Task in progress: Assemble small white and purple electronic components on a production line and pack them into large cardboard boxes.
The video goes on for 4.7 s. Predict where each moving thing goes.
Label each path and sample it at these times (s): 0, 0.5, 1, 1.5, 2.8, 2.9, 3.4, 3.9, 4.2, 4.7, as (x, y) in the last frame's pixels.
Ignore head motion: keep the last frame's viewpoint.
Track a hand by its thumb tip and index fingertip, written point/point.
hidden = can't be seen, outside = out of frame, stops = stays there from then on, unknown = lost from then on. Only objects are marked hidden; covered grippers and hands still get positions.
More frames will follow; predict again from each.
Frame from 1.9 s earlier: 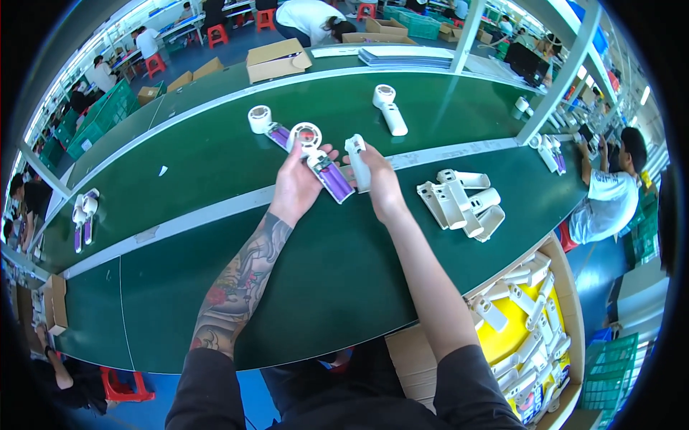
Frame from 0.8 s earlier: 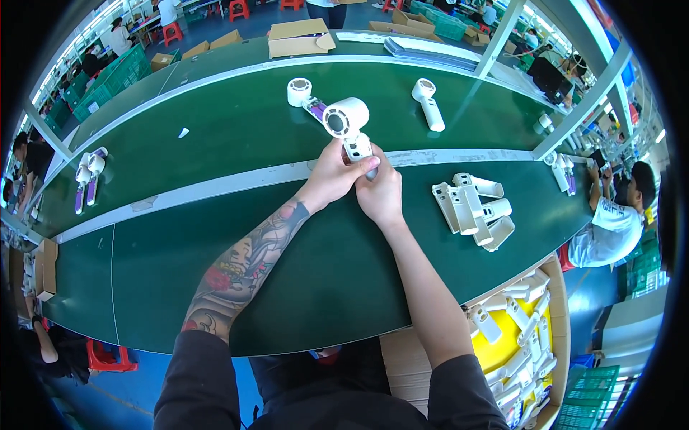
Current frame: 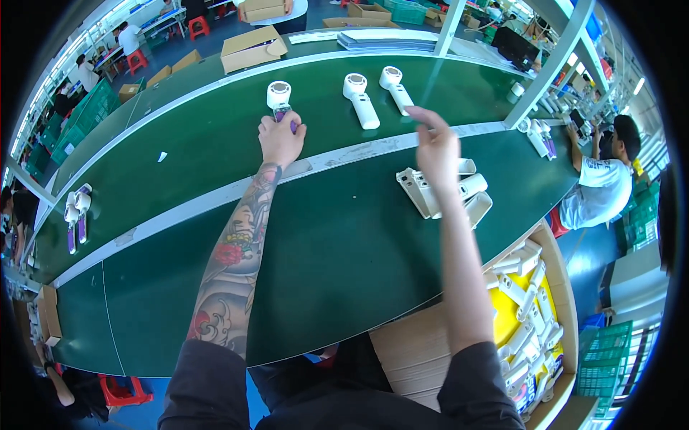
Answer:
white handheld fan body with purple battery: (281, 105) (308, 120) (281, 156) (292, 161) (282, 146) (284, 146) (296, 149) (297, 148) (304, 140) (364, 104)
white plastic handle cover: (465, 167) (464, 147) (327, 151) (330, 153) (300, 166) (301, 166) (307, 168) (308, 168) (314, 157) (364, 118)
left hand: (302, 128)/(297, 117) (313, 139)/(312, 131) (291, 148)/(299, 141) (304, 149)/(316, 143) (310, 155)/(311, 135) (312, 156)/(311, 135) (321, 164)/(318, 145) (320, 157)/(322, 153) (305, 158)/(315, 160) (304, 170)/(311, 173)
right hand: (425, 138)/(415, 114) (471, 152)/(468, 141) (324, 146)/(323, 137) (321, 159)/(326, 145) (315, 177)/(314, 148) (314, 178)/(313, 147) (316, 182)/(318, 144) (322, 174)/(321, 149) (351, 162)/(337, 155) (403, 145)/(400, 127)

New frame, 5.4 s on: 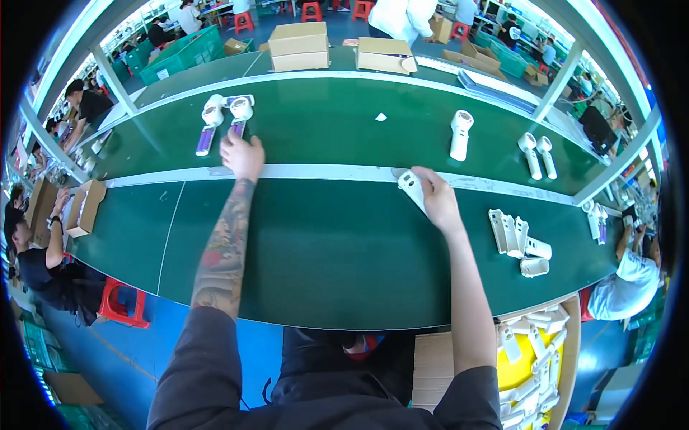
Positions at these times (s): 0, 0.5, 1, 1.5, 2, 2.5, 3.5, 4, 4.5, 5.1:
white handheld fan body with purple battery: (239, 118) (292, 109) (421, 142) (420, 136) (419, 139) (410, 142) (460, 128) stops
white handheld fan body with purple battery: (209, 126) (209, 126) (209, 126) (209, 126) (209, 126) (209, 126) (304, 102) (395, 136) (392, 133) (402, 144)
white plastic handle cover: (413, 190) (399, 186) (428, 175) (411, 170) (405, 174) (407, 168) (499, 150) stops
white plastic handle cover: (510, 234) (510, 234) (510, 234) (510, 234) (510, 234) (510, 234) (502, 224) (426, 165) (401, 159) (407, 165)
left hand: (256, 139)/(237, 129) (297, 122)/(297, 118) (392, 156)/(396, 149) (391, 156)/(402, 151) (404, 169)/(407, 157) (409, 174)/(407, 161) (299, 119)/(298, 111) (386, 147)/(392, 149) (388, 154)/(398, 150) (405, 177)/(406, 159)
right hand: (423, 183)/(418, 171) (400, 190)/(400, 174) (425, 172)/(428, 161) (407, 180)/(415, 160) (396, 185)/(409, 155) (404, 187)/(414, 157) (499, 229)/(507, 209) (424, 160)/(422, 155) (397, 179)/(407, 157) (396, 191)/(409, 161)

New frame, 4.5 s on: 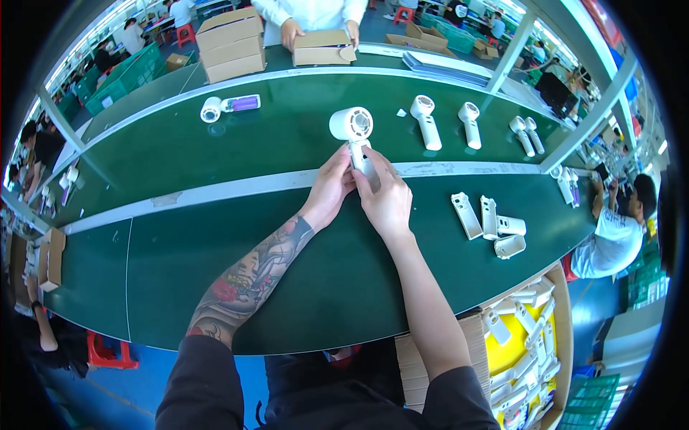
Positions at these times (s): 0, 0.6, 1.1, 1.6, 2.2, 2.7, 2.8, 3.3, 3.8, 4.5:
white handheld fan body with purple battery: (355, 141) (368, 151) (387, 153) (396, 154) (418, 145) (452, 123) stops
white handheld fan body with purple battery: (229, 105) (229, 105) (229, 105) (229, 105) (229, 105) (281, 89) (312, 97) (361, 163) (366, 164) (366, 150)
white plastic handle cover: (366, 164) (371, 169) (381, 175) (389, 177) (411, 159) (454, 135) stops
white plastic handle cover: (466, 215) (466, 215) (466, 215) (466, 215) (466, 215) (466, 215) (466, 215) (466, 215) (418, 179) (376, 171)
left hand: (347, 153)/(358, 147) (369, 175)/(368, 156) (375, 179)/(370, 154) (393, 205)/(384, 157) (285, 127)/(268, 115) (267, 100)/(248, 89) (282, 103)/(265, 95) (322, 131)/(324, 132) (349, 146)/(341, 134) (364, 161)/(354, 129)
right hand: (361, 179)/(369, 154) (361, 192)/(371, 157) (375, 176)/(373, 155) (388, 161)/(371, 169) (399, 167)/(393, 162) (390, 173)/(384, 164) (392, 176)/(386, 166) (435, 193)/(434, 176) (413, 185)/(413, 164) (377, 180)/(378, 157)

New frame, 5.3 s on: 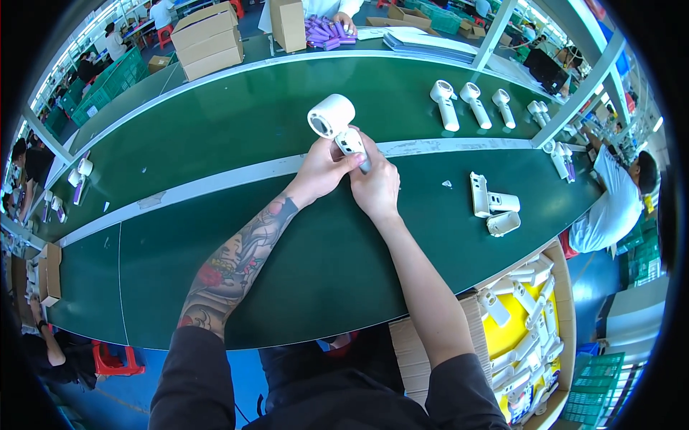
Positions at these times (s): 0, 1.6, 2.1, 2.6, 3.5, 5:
white handheld fan body with purple battery: (340, 129) (499, 113) stops
white plastic handle cover: (353, 148) (505, 124) stops
bunch of white plastic handle covers: hidden (486, 265) (486, 265) (486, 264) (482, 276) (467, 207)
left hand: (360, 160)/(357, 136) (305, 129)/(311, 133) (304, 128)/(311, 132) (305, 127)/(313, 130) (472, 292)/(478, 259) (436, 241)/(481, 208)
right hand: (356, 170)/(361, 141) (523, 234)/(519, 235) (522, 248)/(519, 246) (502, 247)/(499, 242) (491, 262)/(492, 254) (479, 221)/(487, 187)

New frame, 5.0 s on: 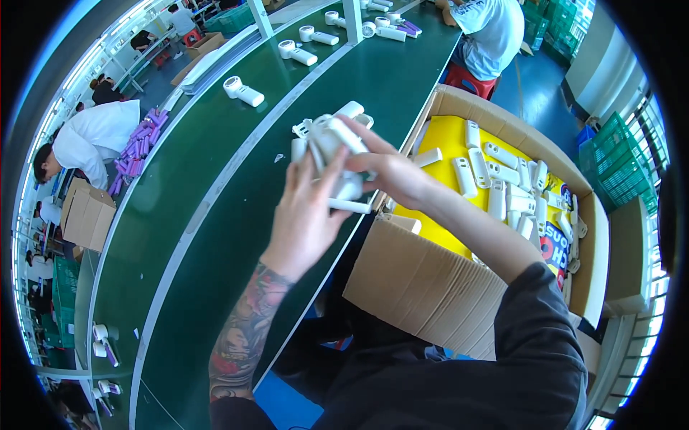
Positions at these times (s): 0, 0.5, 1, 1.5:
bunch of white plastic handle covers: (333, 159) (289, 176) (287, 181) (287, 181)
left hand: (339, 207)/(342, 149) (302, 215)/(280, 165) (266, 211)/(247, 167) (202, 200)/(192, 189)
right hand: (347, 163)/(338, 123) (320, 163)/(309, 133) (429, 160)/(422, 150) (422, 167)/(418, 156)

